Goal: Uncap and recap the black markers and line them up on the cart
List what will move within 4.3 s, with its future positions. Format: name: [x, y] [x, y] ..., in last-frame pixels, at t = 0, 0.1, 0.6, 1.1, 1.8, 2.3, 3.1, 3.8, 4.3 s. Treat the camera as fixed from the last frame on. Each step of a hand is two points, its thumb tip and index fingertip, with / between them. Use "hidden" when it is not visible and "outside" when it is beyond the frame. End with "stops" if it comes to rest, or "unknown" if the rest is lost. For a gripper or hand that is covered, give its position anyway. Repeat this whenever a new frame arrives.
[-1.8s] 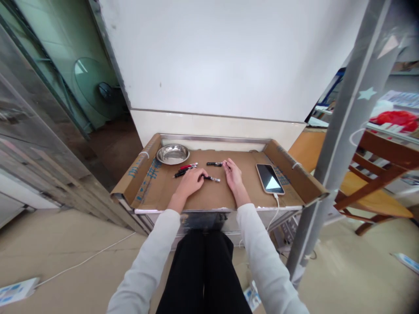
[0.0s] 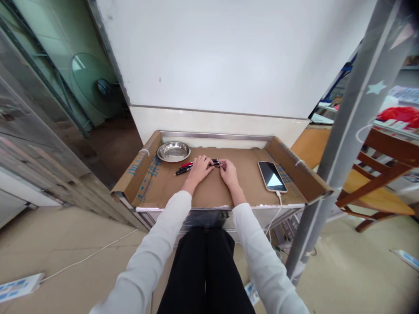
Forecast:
black marker: [183, 172] [183, 172] [183, 172] [189, 170] [209, 170] [213, 163] [210, 162] [208, 162] [212, 173]
left hand: [212, 167]/[212, 165] [213, 167]/[211, 166] [203, 163]/[206, 161] [191, 170]/[190, 169] [213, 172]/[213, 167] [208, 166]/[209, 158] [206, 163]/[206, 154] [200, 160]/[203, 155] [209, 174]/[215, 173]
right hand: [223, 168]/[218, 162] [223, 168]/[219, 163] [220, 165]/[215, 165] [216, 167]/[212, 169] [214, 164]/[214, 168] [222, 159]/[221, 162] [218, 164]/[216, 163] [216, 168]/[216, 163] [223, 164]/[225, 163]

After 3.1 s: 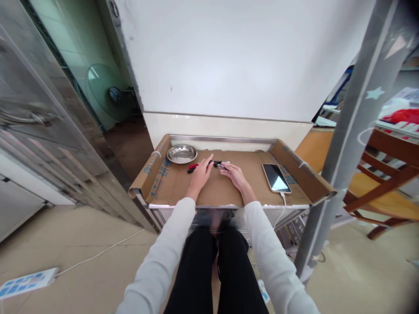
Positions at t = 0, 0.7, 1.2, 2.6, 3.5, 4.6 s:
black marker: [217, 163] [215, 163] [218, 173] [219, 168] stops
black marker: [192, 170] [192, 170] [192, 170] [192, 170] [192, 170] [202, 166]
left hand: [213, 164]/[213, 155] [208, 161]/[210, 156] [216, 175]/[221, 173] [217, 172]/[214, 172] [208, 166]/[207, 168] [201, 169]/[201, 165]
right hand: [224, 165]/[222, 164] [222, 169]/[222, 164] [229, 165]/[231, 164] [226, 171]/[223, 170] [229, 171]/[226, 172] [221, 171]/[217, 169]

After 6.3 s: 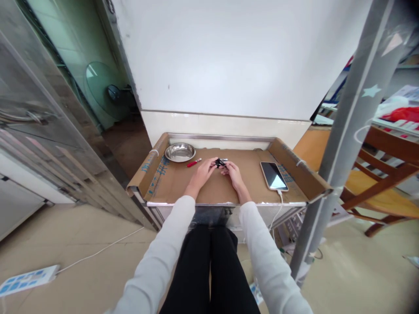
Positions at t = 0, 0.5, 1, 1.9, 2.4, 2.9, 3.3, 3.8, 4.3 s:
left hand: [216, 167]/[217, 160] [215, 166]/[215, 161] [217, 168]/[219, 162] [217, 168]/[219, 162] [217, 168]/[217, 162] [211, 163]/[210, 157] [209, 162]/[208, 156] [213, 167]/[213, 164] [211, 171]/[214, 171]

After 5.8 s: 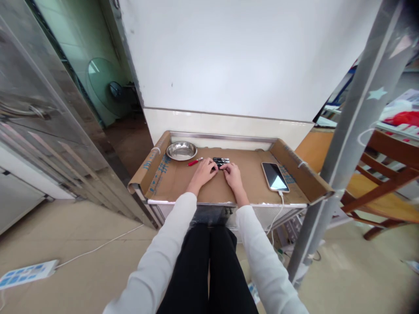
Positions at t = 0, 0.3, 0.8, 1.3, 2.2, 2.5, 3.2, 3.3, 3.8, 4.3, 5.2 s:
red marker: [195, 161] [195, 161] [197, 161] [198, 162] [222, 163] [221, 164] [217, 163] [217, 162] [219, 172] stops
left hand: [216, 171]/[217, 170] [215, 170]/[217, 169] [200, 165]/[201, 160] [200, 165]/[200, 162] [217, 164]/[215, 155] [219, 167]/[219, 158] [213, 162]/[212, 156] [212, 162]/[211, 156] [217, 172]/[219, 173] [214, 168]/[215, 168] [219, 173]/[218, 171]
right hand: [226, 171]/[220, 169] [227, 171]/[221, 168] [227, 169]/[222, 168] [227, 169]/[223, 168] [230, 165]/[230, 163] [229, 166]/[228, 164] [228, 165]/[228, 164] [228, 166]/[229, 164] [229, 166]/[231, 163] [219, 175]/[217, 172] [227, 176]/[220, 170]

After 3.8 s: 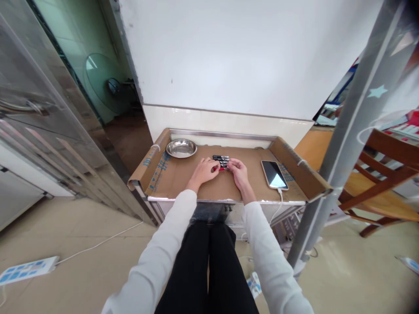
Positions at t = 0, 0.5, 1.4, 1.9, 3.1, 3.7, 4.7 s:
left hand: [217, 170]/[219, 171] [214, 166]/[215, 166] [218, 171]/[218, 168] [216, 168]/[217, 166] [202, 164]/[203, 162] [212, 168]/[216, 167] [218, 171]/[218, 170]
right hand: [229, 164]/[231, 161] [219, 172]/[217, 170] [226, 173]/[220, 168] [228, 168]/[223, 165] [233, 170]/[233, 167] [234, 167]/[230, 165] [229, 167]/[228, 167]

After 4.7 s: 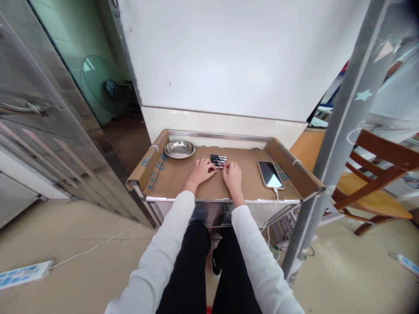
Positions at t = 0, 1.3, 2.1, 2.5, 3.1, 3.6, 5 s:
red marker: [217, 169] [215, 165] [216, 167] [211, 164] [195, 161] stops
left hand: [215, 171]/[215, 170] [215, 168]/[216, 164] [216, 168]/[216, 168] [214, 165]/[215, 164] [198, 162]/[199, 160] [209, 170]/[211, 167] [213, 168]/[216, 166]
right hand: [226, 167]/[226, 167] [220, 168]/[216, 167] [225, 167]/[221, 166] [220, 171]/[217, 157] [225, 170]/[221, 166] [225, 169]/[221, 167] [220, 168]/[217, 167]

